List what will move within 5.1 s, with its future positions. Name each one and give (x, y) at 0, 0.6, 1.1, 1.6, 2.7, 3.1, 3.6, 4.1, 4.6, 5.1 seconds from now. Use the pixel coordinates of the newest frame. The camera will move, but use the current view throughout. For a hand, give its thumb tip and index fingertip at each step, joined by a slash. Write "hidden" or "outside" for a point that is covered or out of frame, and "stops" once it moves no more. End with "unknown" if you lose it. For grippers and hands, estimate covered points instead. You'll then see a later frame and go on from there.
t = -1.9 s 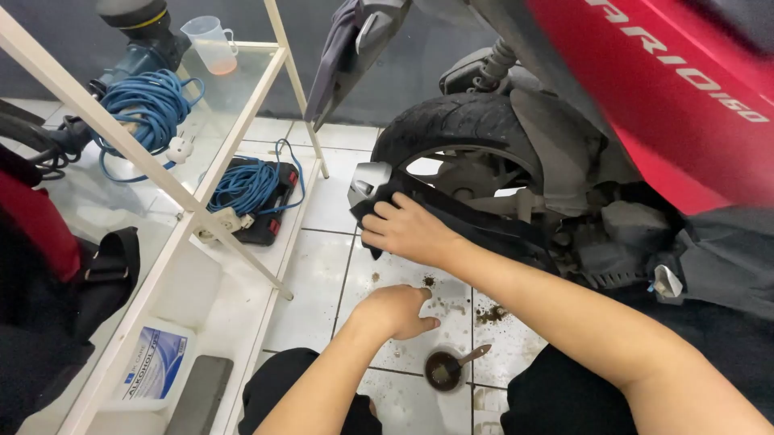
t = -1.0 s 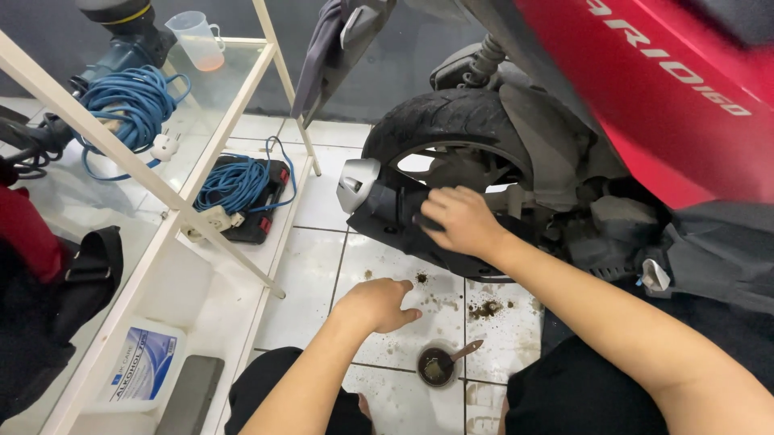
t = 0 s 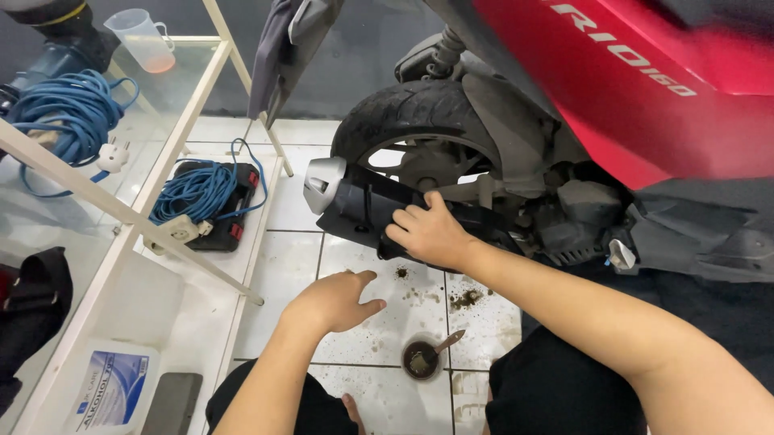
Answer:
black cloth: (394, 243) (422, 246) (401, 226) (403, 199) (379, 188) (401, 200) (410, 198) (359, 201) (357, 216) (355, 221)
left hand: (381, 305)/(370, 278) (384, 307)/(375, 277) (381, 307)/(373, 278) (366, 210)/(348, 168) (361, 201)/(353, 175) (363, 200)/(354, 175) (362, 201)/(355, 174) (349, 242)/(299, 163) (343, 229)/(298, 170) (334, 236)/(318, 223)
right hand: (396, 226)/(398, 233) (429, 242)/(428, 241) (391, 221)/(402, 219) (391, 200)/(399, 197) (369, 187)/(379, 189) (392, 198)/(402, 199) (398, 198)/(407, 201) (361, 200)/(350, 182) (364, 213)/(356, 204) (356, 224)/(351, 218)

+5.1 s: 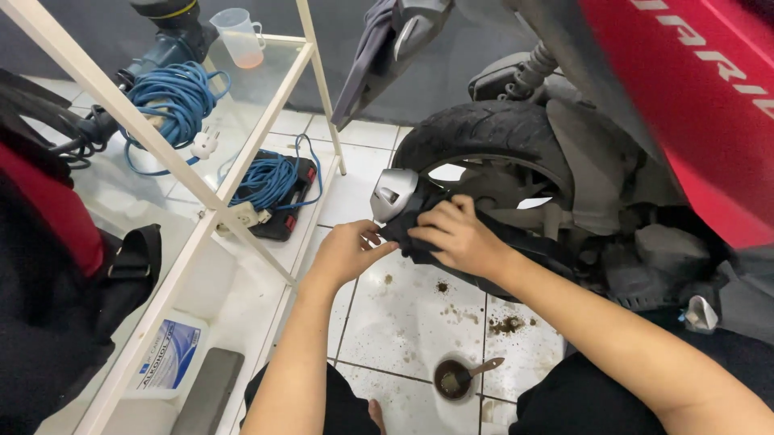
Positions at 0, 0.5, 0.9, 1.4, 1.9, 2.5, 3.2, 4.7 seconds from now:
black cloth: (418, 237) (403, 236) (404, 225) (417, 227) (492, 248) (518, 255) (505, 251) (551, 314)
left hand: (395, 248)/(379, 232) (368, 282)/(366, 257) (376, 283)/(364, 277) (377, 268)/(375, 251) (395, 225)/(384, 190) (418, 217)/(403, 180) (461, 215)/(458, 194) (499, 254)/(499, 231)
right hand: (419, 240)/(414, 233) (403, 243)/(397, 243) (403, 225)/(399, 217) (417, 234)/(411, 207) (502, 266)/(484, 242) (526, 265)/(507, 250) (493, 282)/(490, 237) (564, 307)/(567, 298)

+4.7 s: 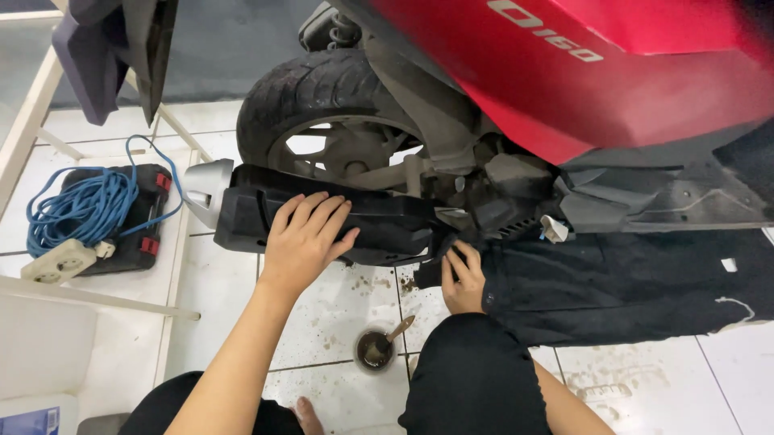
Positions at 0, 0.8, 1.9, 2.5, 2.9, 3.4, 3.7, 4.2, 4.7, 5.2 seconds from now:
black cloth: (435, 266) (433, 277) (431, 275) (436, 276) (448, 264) (434, 284) (411, 279) (386, 276) (405, 257) (258, 204)
left hand: (356, 226)/(349, 203) (354, 229)/(349, 205) (355, 228)/(351, 204) (354, 229)/(349, 205) (353, 228)/(348, 204) (354, 230)/(349, 206) (353, 230)/(347, 206) (355, 228)/(350, 204) (259, 215)/(254, 230) (166, 190)/(171, 190)
right hand: (446, 256)/(446, 246) (446, 260)/(449, 243) (436, 248)/(433, 251) (450, 242)/(449, 251) (443, 247)/(442, 257) (460, 250)/(454, 259) (443, 259)/(440, 259) (402, 267)/(399, 260) (403, 267)/(409, 240) (270, 244)/(251, 218)

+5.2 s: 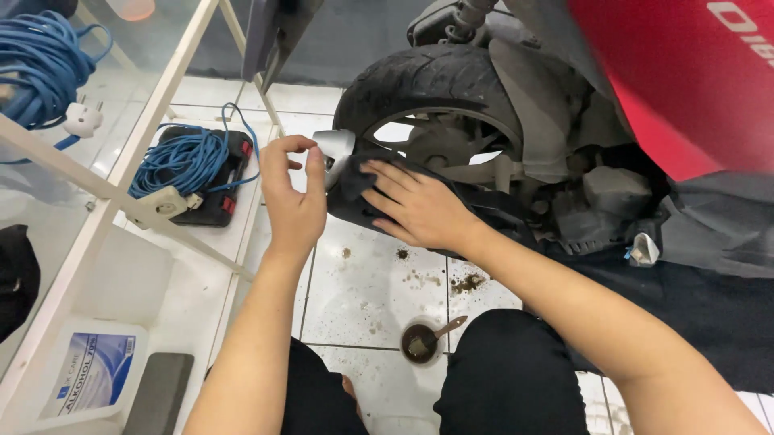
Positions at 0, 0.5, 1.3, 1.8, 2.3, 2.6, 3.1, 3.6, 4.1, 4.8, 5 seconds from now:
black cloth: (366, 179) (440, 215) (382, 194) (370, 160) (401, 157) (372, 172) (403, 167) (375, 183) (381, 192) (382, 190) (421, 129)
left hand: (310, 149)/(312, 150) (306, 171)/(302, 150) (303, 165)/(314, 158) (320, 166)/(326, 161) (337, 177)/(327, 165) (348, 196)/(340, 176) (349, 199)/(338, 179) (345, 198)/(336, 182) (334, 195)/(324, 183) (326, 184)/(321, 179) (322, 188)/(316, 182)
right hand: (369, 219)/(358, 191) (430, 255)/(428, 235) (391, 239)/(382, 211) (378, 217)/(358, 174) (398, 161)/(407, 136) (378, 180)/(386, 175) (378, 170)/(406, 152) (359, 184)/(361, 170) (376, 205)/(380, 186) (377, 201)/(365, 203) (413, 131)/(401, 118)

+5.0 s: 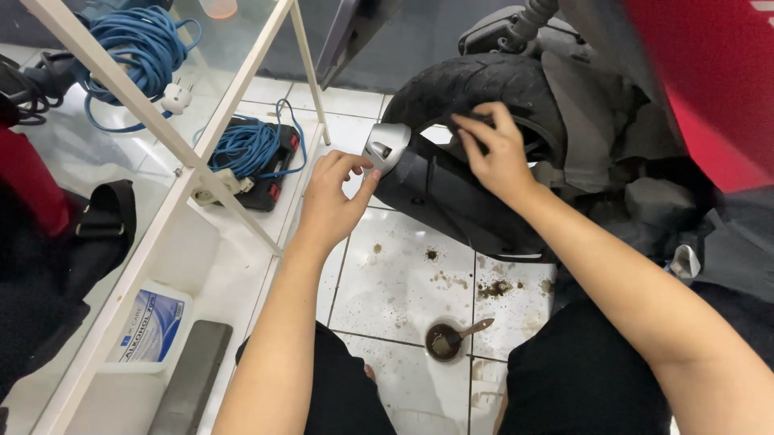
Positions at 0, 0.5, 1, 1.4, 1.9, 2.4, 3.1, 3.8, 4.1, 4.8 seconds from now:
black cloth: (472, 128) (468, 147) (428, 188) (430, 183) (428, 185) (427, 185) (432, 183) (418, 162) (440, 171) (403, 114)
left hand: (377, 175)/(372, 169) (381, 175)/(376, 168) (387, 188)/(382, 177) (386, 198)/(382, 178) (386, 198)/(381, 180) (385, 197)/(381, 178) (393, 194)/(380, 178) (392, 191)/(382, 176) (342, 160)/(347, 169) (362, 199)/(360, 185)
right hand: (463, 130)/(454, 117) (460, 160)/(461, 151) (419, 203)/(421, 197) (419, 200)/(419, 193) (416, 190)/(417, 183) (412, 191)/(416, 184) (425, 190)/(420, 180) (423, 155)/(413, 147) (441, 175)/(435, 166) (393, 117)/(388, 110)

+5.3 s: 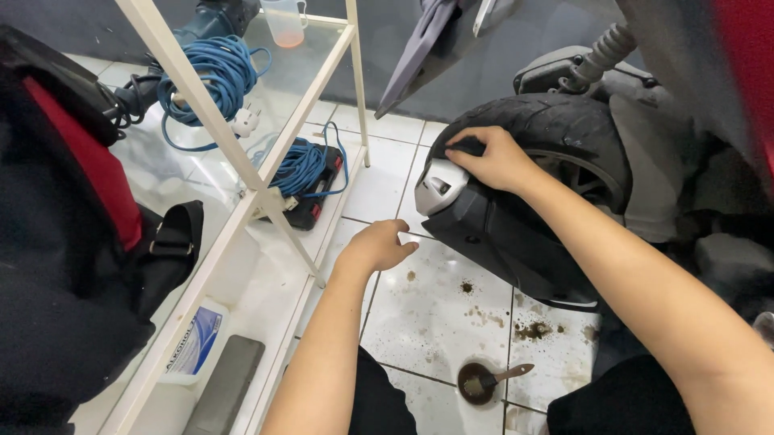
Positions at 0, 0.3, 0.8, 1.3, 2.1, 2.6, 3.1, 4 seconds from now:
black cloth: (462, 147) (441, 193) (426, 197) (458, 151) (500, 168) (502, 181) (528, 193) (560, 214)
left hand: (411, 246)/(403, 230) (413, 249)/(400, 234) (410, 258)/(396, 242) (412, 175)/(408, 169) (462, 155)/(462, 149) (459, 156)/(461, 154) (457, 159)/(459, 156) (499, 207)/(498, 181)
right hand: (449, 152)/(445, 144) (438, 207)/(429, 204) (423, 206)/(419, 201) (450, 152)/(444, 143) (491, 168)/(486, 153) (488, 180)/(483, 173) (521, 194)/(517, 191) (547, 224)/(537, 216)

